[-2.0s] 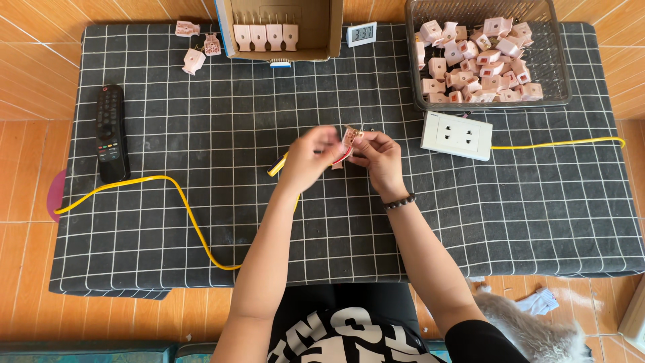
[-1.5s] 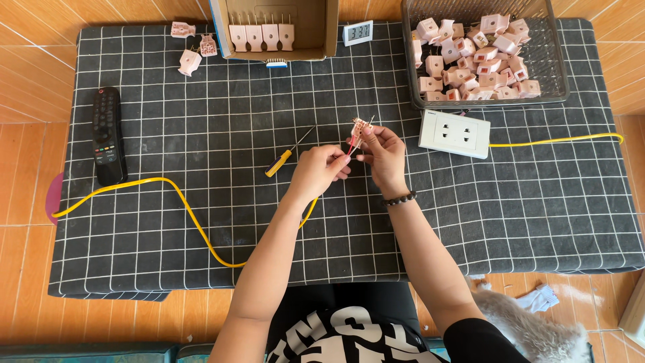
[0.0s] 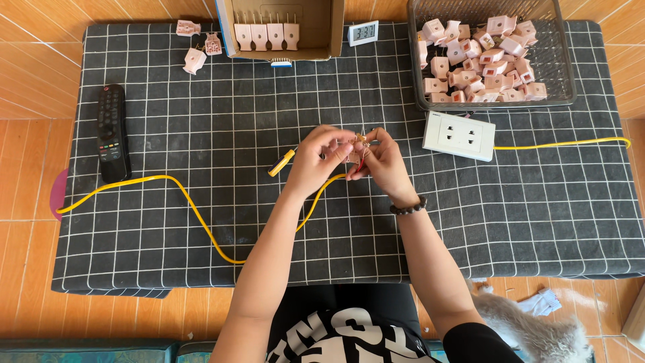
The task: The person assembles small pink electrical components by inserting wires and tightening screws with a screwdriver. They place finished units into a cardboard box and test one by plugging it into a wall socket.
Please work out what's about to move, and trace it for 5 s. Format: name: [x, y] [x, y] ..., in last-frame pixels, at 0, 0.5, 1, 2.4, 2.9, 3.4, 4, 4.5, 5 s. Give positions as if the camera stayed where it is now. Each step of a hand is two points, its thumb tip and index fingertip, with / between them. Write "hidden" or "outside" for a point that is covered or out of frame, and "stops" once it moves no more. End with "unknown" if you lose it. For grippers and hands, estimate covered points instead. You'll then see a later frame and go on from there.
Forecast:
pink two-pin plug: [360, 144] [357, 147] [351, 151] [351, 155] [351, 157] [352, 157] [356, 148] stops
left hand: [353, 145]/[355, 134] [358, 148]/[351, 143] [345, 146]/[346, 143] [353, 138]/[344, 137] [354, 141]/[346, 139] [354, 141]/[348, 130] [361, 166]/[345, 150] [363, 172]/[345, 149] [287, 147]/[280, 134]
right hand: [356, 143]/[358, 142] [356, 150]/[356, 146] [353, 146]/[355, 143] [353, 148]/[343, 155] [352, 149]/[344, 156] [350, 152]/[345, 155] [352, 147]/[349, 143] stops

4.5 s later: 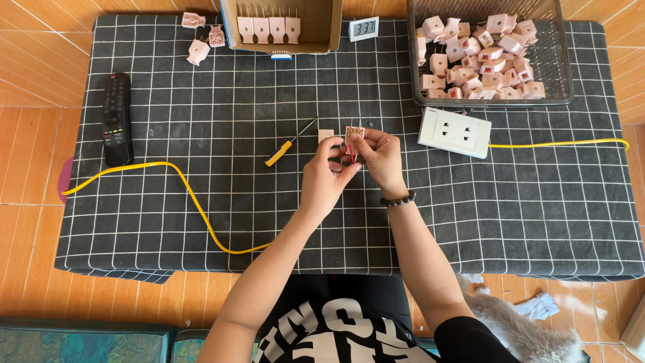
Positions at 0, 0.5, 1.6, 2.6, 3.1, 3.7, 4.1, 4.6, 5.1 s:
pink plug cover: [326, 136] [326, 136] [326, 136] [350, 139] [357, 141] [350, 137] hidden hidden hidden
left hand: [357, 165]/[340, 142] [283, 138]/[277, 125] [149, 116]/[106, 96] [346, 158]/[351, 135] [349, 158]/[355, 148] [345, 157]/[353, 147] [350, 156]/[346, 123] [346, 145]/[352, 125] [345, 163]/[347, 165]
right hand: [349, 135]/[348, 131] [348, 136]/[346, 132] [360, 127]/[354, 133] [355, 134]/[352, 131] [351, 142]/[348, 132] [356, 144]/[345, 130] [344, 157]/[340, 135] [349, 151]/[348, 131] [368, 130]/[358, 127]

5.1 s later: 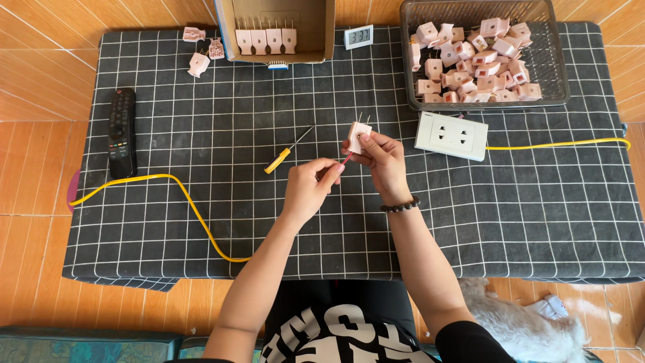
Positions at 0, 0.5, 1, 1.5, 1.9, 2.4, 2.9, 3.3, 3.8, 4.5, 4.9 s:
pink two-pin plug: [358, 137] [354, 141] [339, 155] [378, 119] [367, 127] [356, 135] [350, 137] [343, 150] [347, 159] [353, 134] [365, 132]
yellow cable with stripped wires: [209, 233] [216, 234] [202, 241] [220, 225] [220, 236] [218, 232] [219, 230] [217, 231] [223, 223] [219, 233] [219, 229]
left hand: [340, 166]/[342, 168] [349, 177]/[354, 177] [339, 160]/[347, 139] [311, 134]/[318, 129] [346, 152]/[347, 150] [340, 139]/[340, 139] [346, 143]/[340, 136] [342, 152]/[342, 142] [337, 160]/[340, 166] [316, 128]/[320, 124] [360, 133]/[365, 134]
right hand: [362, 134]/[353, 131] [353, 140]/[346, 133] [335, 166]/[333, 149] [381, 118]/[375, 116] [364, 125]/[360, 126] [347, 143]/[351, 131] [342, 149]/[349, 132] [343, 157]/[346, 140] [347, 151]/[350, 157] [351, 136]/[353, 138] [364, 134]/[368, 135]

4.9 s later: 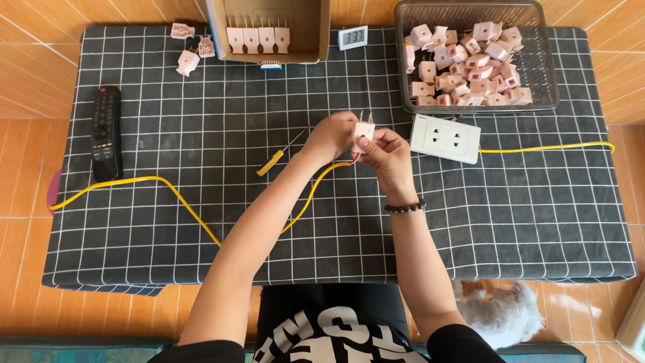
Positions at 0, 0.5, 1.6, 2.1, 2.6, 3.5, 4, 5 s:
pink two-pin plug: [363, 135] [356, 136] [350, 134] stops
yellow-handled screwdriver: [280, 153] [280, 153] [280, 153] [285, 163] [317, 180] [329, 174] [327, 174] [333, 169]
left hand: [357, 136]/[362, 137] [358, 130]/[354, 132] [343, 140]/[341, 134] [266, 161]/[276, 153] [318, 180]/[313, 170] [343, 163]/[365, 137] [341, 163]/[369, 143] [334, 154]/[370, 120]
right hand: [361, 137]/[365, 138] [350, 141]/[355, 137] [342, 141]/[346, 134] [344, 142]/[347, 136] [342, 145]/[348, 139] [340, 148]/[348, 141] [345, 150]/[354, 146] [344, 150]/[354, 141]

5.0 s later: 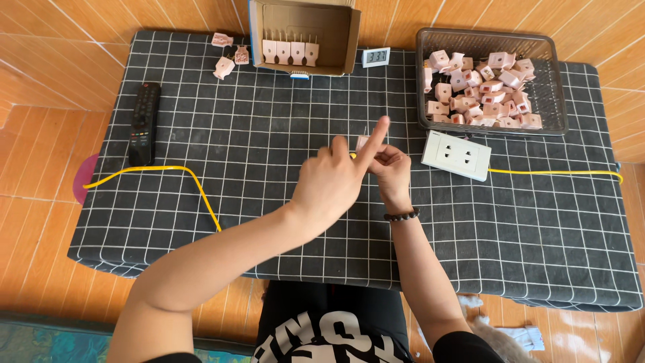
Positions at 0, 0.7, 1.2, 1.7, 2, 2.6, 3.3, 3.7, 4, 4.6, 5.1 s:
pink two-pin plug: [363, 143] [374, 148] [374, 146] [374, 145] [370, 143] [380, 142] [342, 143] [347, 141] [354, 147] [394, 151] [388, 154]
yellow cable with stripped wires: [217, 225] [216, 223] [217, 225] [218, 224] [213, 211] [227, 236] [215, 251] [219, 248] [224, 250] [256, 210] [248, 217]
yellow-handled screwdriver: [353, 155] hidden hidden hidden [295, 135] [288, 141] stops
white power socket: [458, 155] [458, 155] [458, 155] [458, 155] [458, 155] [458, 155] [452, 153] [443, 152] [397, 161] stops
left hand: [350, 154]/[386, 123] [353, 149]/[376, 118] [381, 158]/[408, 141] [369, 157]/[396, 149] [288, 139]/[287, 108] [375, 167]/[352, 134] [331, 145]/[331, 136] [340, 145]/[338, 130] [354, 150]/[353, 134] [396, 163]/[397, 153] [394, 164]/[391, 146]
right hand: [357, 156]/[367, 149] [358, 153]/[368, 148] [362, 154]/[369, 150] [365, 151]/[371, 146] [360, 147]/[367, 141] [386, 143]/[381, 145] [424, 167]/[451, 150] [429, 177]/[454, 139] [388, 187]/[404, 141] stops

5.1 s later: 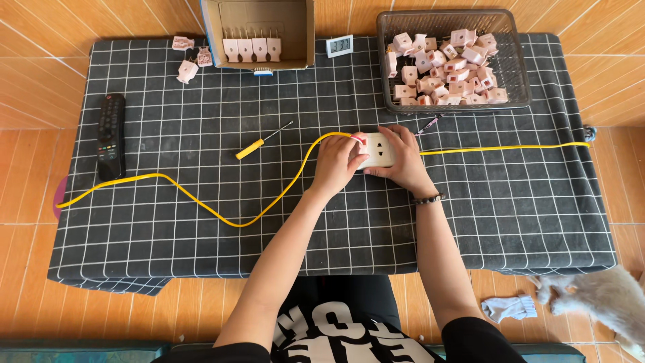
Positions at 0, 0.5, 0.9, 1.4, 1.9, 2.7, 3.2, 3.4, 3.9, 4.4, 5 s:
pink two-pin plug: [361, 145] [361, 145] [362, 141] [384, 141] [383, 142] [370, 128] [337, 149] [336, 144] [329, 130] [319, 132] [318, 134]
yellow cable with stripped wires: [228, 222] [229, 222] [229, 219] [232, 202] [232, 205] [229, 220] [205, 254] [204, 253] [205, 246] [192, 229] [196, 238]
yellow-handled screwdriver: [262, 141] [262, 141] [262, 141] [262, 141] [262, 141] [262, 141] [262, 141] [262, 141] [262, 141] [259, 138] [291, 153]
white power socket: [374, 149] [374, 149] [375, 148] [380, 152] [383, 155] [376, 151] [424, 156] [434, 154] stops
left hand: [368, 155]/[363, 137] [366, 155]/[363, 136] [365, 153]/[364, 134] [386, 152]/[380, 138] [389, 152]/[382, 135] [378, 131]/[370, 116] [327, 152]/[328, 147] [328, 152]/[327, 149] [331, 185]/[333, 176] [252, 150]/[252, 141] [284, 165]/[287, 152]
right hand: [363, 176]/[379, 128] [364, 174]/[379, 128] [365, 174]/[379, 127] [369, 173]/[377, 127] [370, 171]/[377, 127] [365, 174]/[378, 129] [417, 181]/[439, 141] [403, 157]/[417, 135] [331, 130]/[323, 135] [318, 140]/[314, 131] [316, 142]/[312, 133]

